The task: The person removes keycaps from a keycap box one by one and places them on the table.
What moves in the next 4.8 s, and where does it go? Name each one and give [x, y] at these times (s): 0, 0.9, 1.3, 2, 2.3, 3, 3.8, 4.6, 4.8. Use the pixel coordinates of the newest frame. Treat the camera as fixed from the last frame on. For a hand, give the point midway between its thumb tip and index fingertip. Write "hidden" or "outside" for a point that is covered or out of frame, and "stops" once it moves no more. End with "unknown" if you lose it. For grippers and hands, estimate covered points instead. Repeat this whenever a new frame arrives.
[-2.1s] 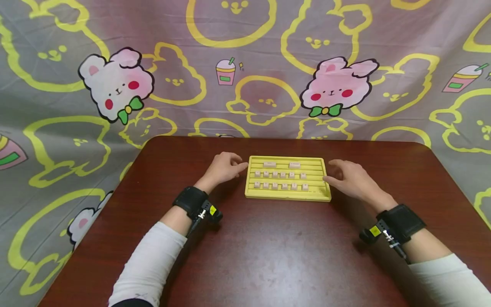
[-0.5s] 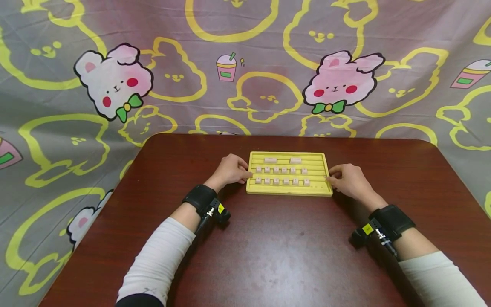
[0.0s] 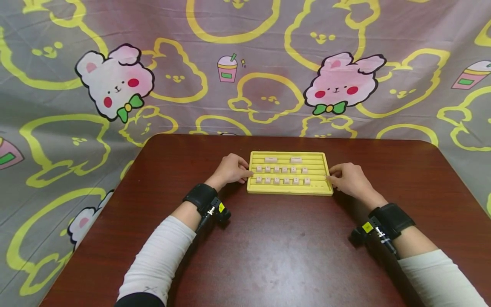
small white keycap: [307, 182] [307, 182] [306, 181] [306, 181] [305, 181] [305, 180] [296, 179] [279, 183] [273, 185]
right hand: [314, 174] [296, 179] [292, 179] [291, 180] [292, 181] [292, 179] [283, 179] [265, 183] [261, 185]

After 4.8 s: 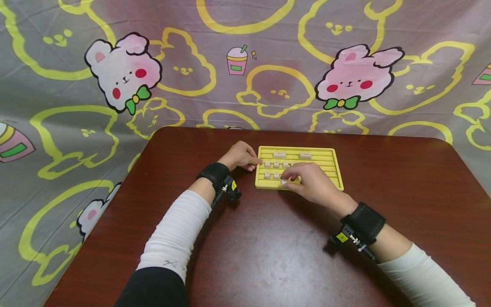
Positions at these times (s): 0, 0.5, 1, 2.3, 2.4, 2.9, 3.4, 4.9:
small white keycap: [284, 182] [272, 186] [259, 193] [250, 201] stops
right hand: [270, 181] [257, 185] [245, 192] [237, 199] [237, 199] [236, 199] [236, 199] [279, 180]

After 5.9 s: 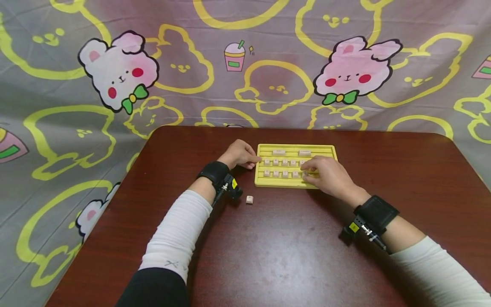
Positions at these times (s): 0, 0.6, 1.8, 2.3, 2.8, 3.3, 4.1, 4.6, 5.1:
small white keycap: [304, 175] [304, 175] [304, 174] [304, 174] [301, 174] [300, 175] [294, 181] [289, 183] [283, 187]
right hand: [289, 173] [288, 173] [290, 173] [290, 172] [288, 173] [285, 175] [279, 180] [274, 182] [268, 186]

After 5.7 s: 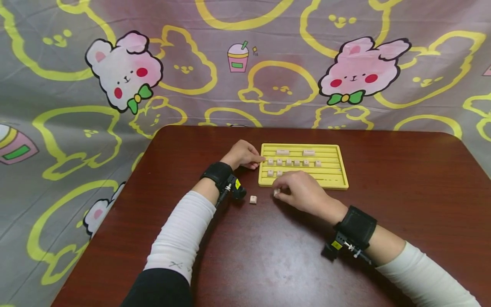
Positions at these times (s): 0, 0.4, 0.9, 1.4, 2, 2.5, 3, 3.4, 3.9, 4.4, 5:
small white keycap: [276, 193] [272, 196] [270, 198] stops
right hand: [262, 191] [257, 195] [255, 197] [254, 199] [253, 199] [252, 199] [252, 200] [253, 199] [265, 189] [278, 178] [284, 174]

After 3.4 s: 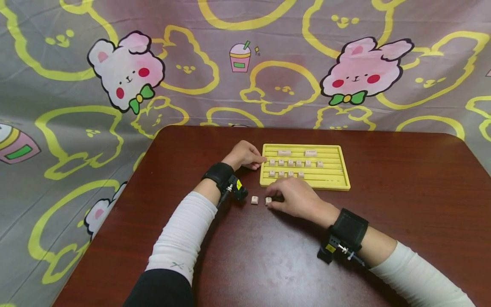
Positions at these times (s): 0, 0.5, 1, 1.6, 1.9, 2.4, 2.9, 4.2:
right hand: [255, 199] [266, 190] [280, 179] [286, 174] [286, 175] [286, 177] stops

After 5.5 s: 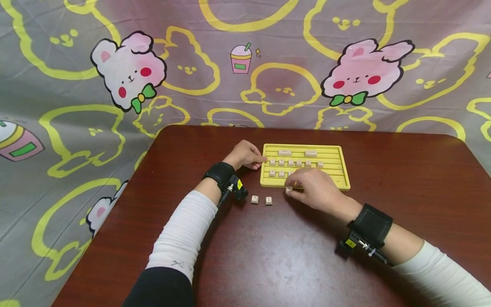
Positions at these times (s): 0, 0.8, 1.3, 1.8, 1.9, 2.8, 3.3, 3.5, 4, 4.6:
small white keycap: [288, 189] [285, 195] [283, 199] stops
right hand: [274, 189] [270, 195] [267, 199] [268, 200] [268, 200] [265, 200] [265, 200] [265, 200] [270, 187] [277, 176]

